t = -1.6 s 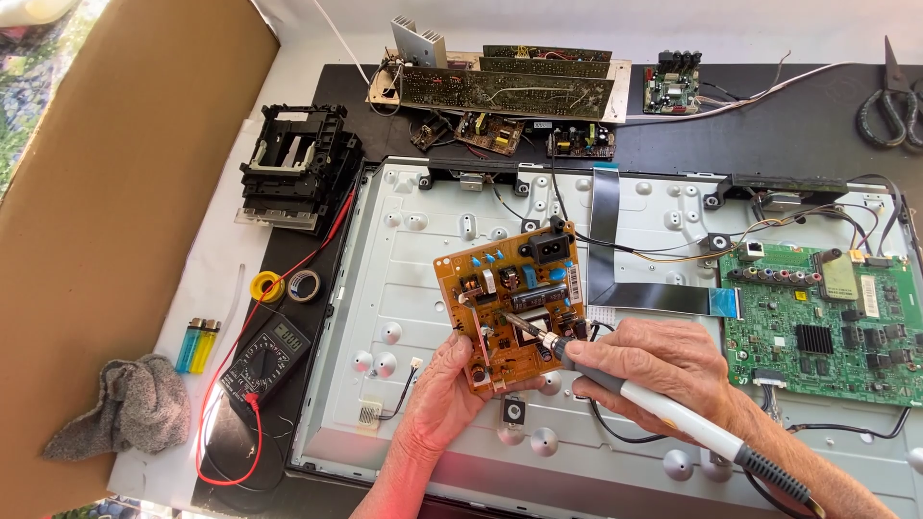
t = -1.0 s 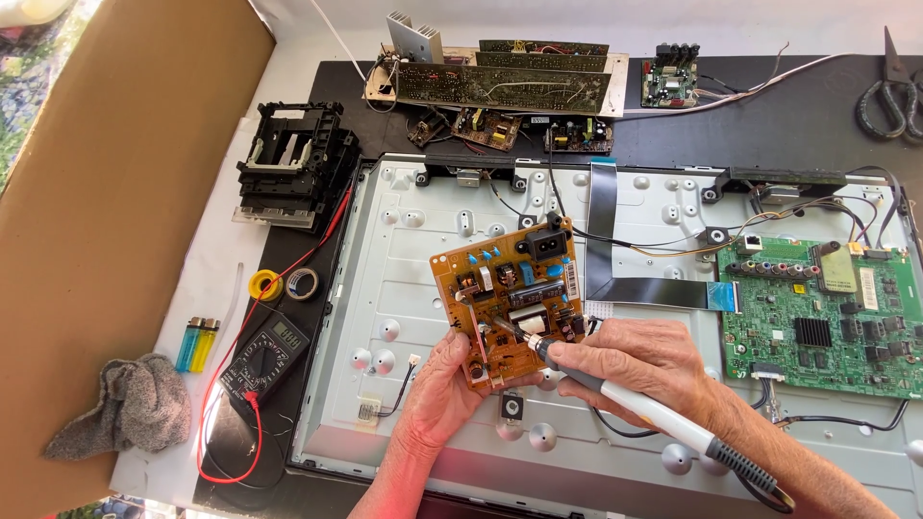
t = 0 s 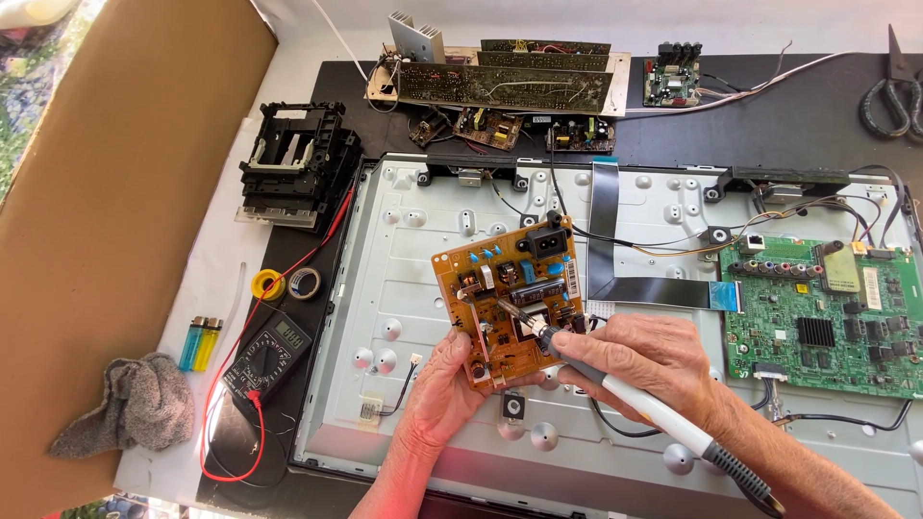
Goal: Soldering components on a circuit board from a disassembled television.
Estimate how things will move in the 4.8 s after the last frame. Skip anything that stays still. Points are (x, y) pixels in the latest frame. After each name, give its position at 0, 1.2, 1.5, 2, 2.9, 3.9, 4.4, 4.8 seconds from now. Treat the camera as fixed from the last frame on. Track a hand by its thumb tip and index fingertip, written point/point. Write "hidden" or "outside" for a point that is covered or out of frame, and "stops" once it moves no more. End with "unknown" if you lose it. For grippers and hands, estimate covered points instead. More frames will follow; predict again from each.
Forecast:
white and gray soldering iron: (626, 392) (627, 394) (629, 399) (631, 406) (633, 411) stops
right hand: (560, 367)/(561, 334) (563, 388)/(562, 350) (565, 392)/(564, 354) (566, 395)/(564, 359) stops

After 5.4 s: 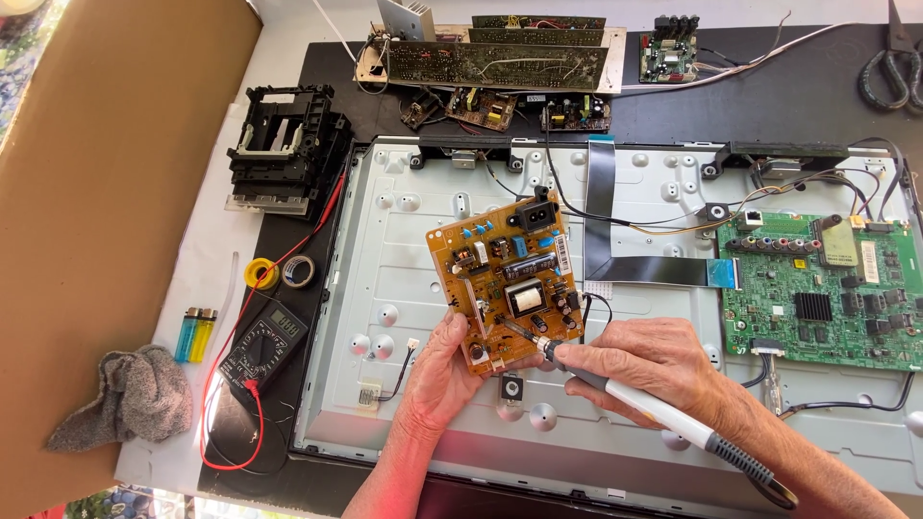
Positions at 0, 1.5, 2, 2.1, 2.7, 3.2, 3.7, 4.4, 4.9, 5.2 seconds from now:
white and gray soldering iron: (629, 395) (636, 406) (636, 407) (638, 410) (641, 407) (643, 408) (645, 408) (643, 414) stops
right hand: (565, 382)/(562, 349) (572, 392)/(567, 359) (572, 392)/(567, 360) (575, 393)/(569, 362) (577, 390)/(574, 360) (579, 388)/(577, 358) (582, 388)/(581, 356) (578, 398)/(576, 364) stops

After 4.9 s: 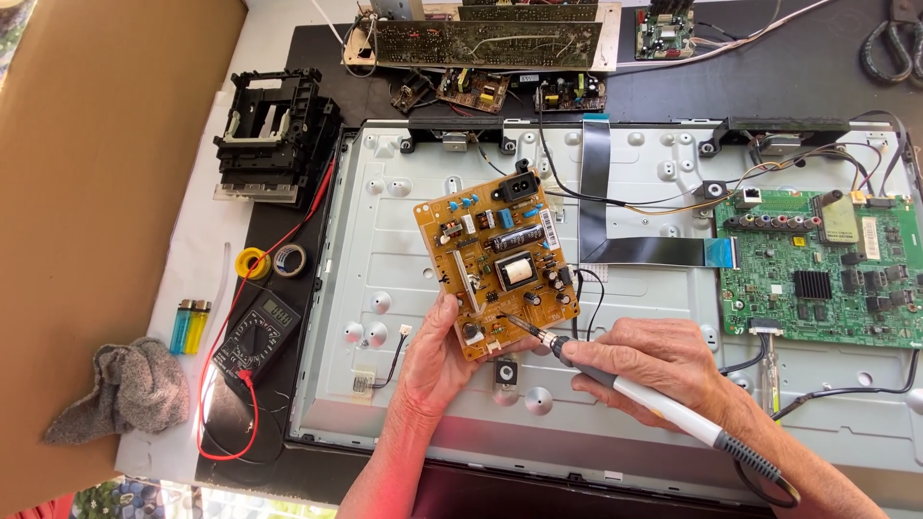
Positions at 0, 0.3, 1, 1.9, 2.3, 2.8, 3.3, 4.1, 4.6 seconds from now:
white and gray soldering iron: (636, 394) (631, 396) (618, 405) (613, 400) (612, 414) (622, 416) (609, 418) (605, 432) (600, 434)
left hand: (453, 294)/(491, 265) (449, 305)/(476, 273) (450, 308)/(463, 270) (451, 312)/(473, 281) stops
right hand: (573, 379)/(569, 347) (568, 382)/(564, 350) (561, 378)/(550, 360) (549, 382)/(560, 350) (548, 387)/(557, 359) (564, 389)/(577, 364) (553, 391)/(563, 366) (550, 397)/(556, 378) (545, 400)/(549, 386)

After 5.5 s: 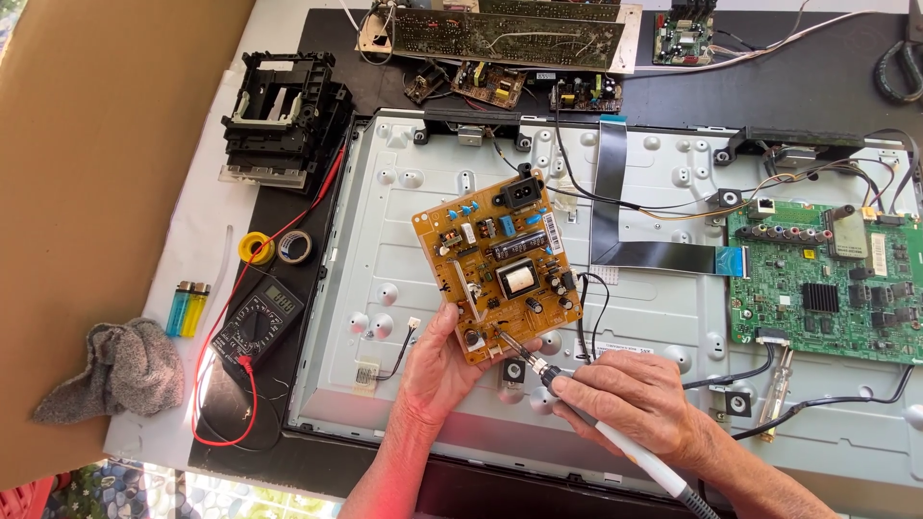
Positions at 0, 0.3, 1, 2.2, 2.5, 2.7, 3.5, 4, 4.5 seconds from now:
white and gray soldering iron: (609, 434) (607, 430) (607, 431) (617, 439) (638, 428) (633, 429) (622, 429) stops
left hand: (454, 303)/(487, 276) (457, 306)/(485, 274) (456, 308)/(484, 274) (443, 301)/(473, 271) (443, 301)/(472, 271) (445, 301)/(474, 272) (446, 303)/(473, 270) (444, 306)/(466, 278) (445, 308)/(466, 285)
right hand: (544, 406)/(556, 384) (545, 402)/(557, 382) (547, 403)/(558, 385) (564, 405)/(569, 386) (591, 393)/(594, 381) (585, 393)/(587, 381) (576, 394)/(580, 380) (580, 414)/(583, 378) (583, 398)/(584, 377)

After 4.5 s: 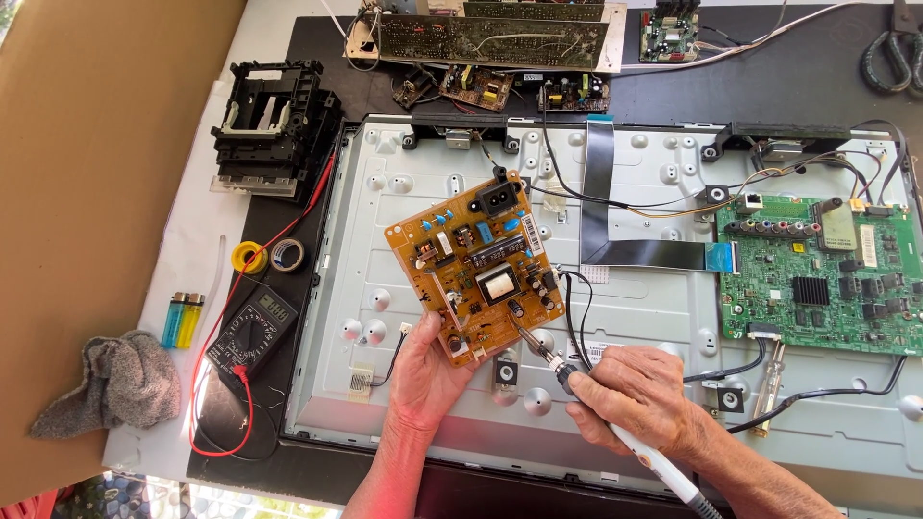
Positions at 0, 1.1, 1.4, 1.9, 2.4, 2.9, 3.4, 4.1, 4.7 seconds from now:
left hand: (437, 313)/(458, 289) (435, 310)/(454, 282) (435, 310)/(455, 282) (434, 312)/(454, 284) (431, 312)/(454, 288) (428, 310)/(456, 285) (430, 308)/(456, 284) (424, 308)/(449, 283) (418, 306)/(442, 281)

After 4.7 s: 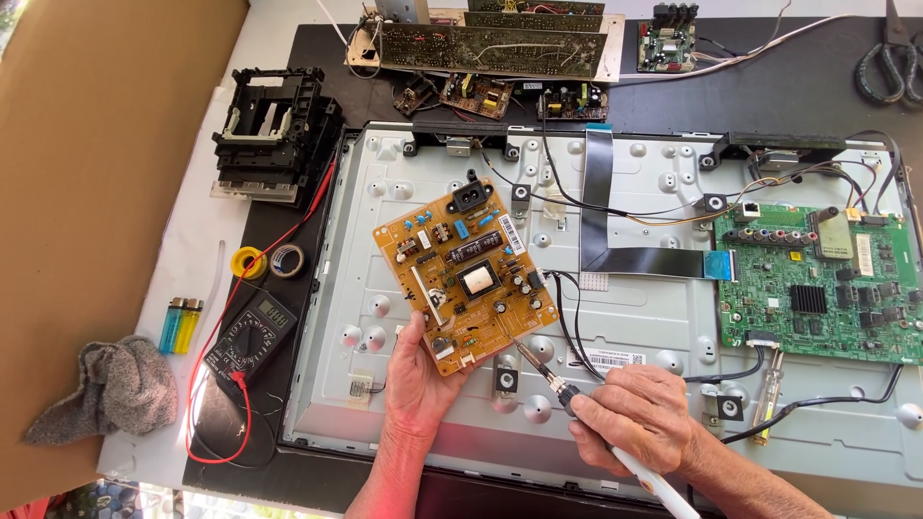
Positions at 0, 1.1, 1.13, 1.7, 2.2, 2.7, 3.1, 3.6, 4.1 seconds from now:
left hand: (417, 313)/(442, 288) (432, 321)/(453, 298) (432, 320)/(452, 297) (429, 318)/(451, 294) (422, 315)/(443, 289) (421, 315)/(443, 291) (430, 322)/(450, 299) stops
right hand: (577, 420)/(578, 403) (578, 413)/(578, 393) (578, 413)/(578, 392) (574, 418)/(576, 399) (574, 424)/(576, 404) (575, 424)/(576, 405) (570, 416)/(573, 396) (566, 421)/(570, 398) (558, 421)/(563, 397)

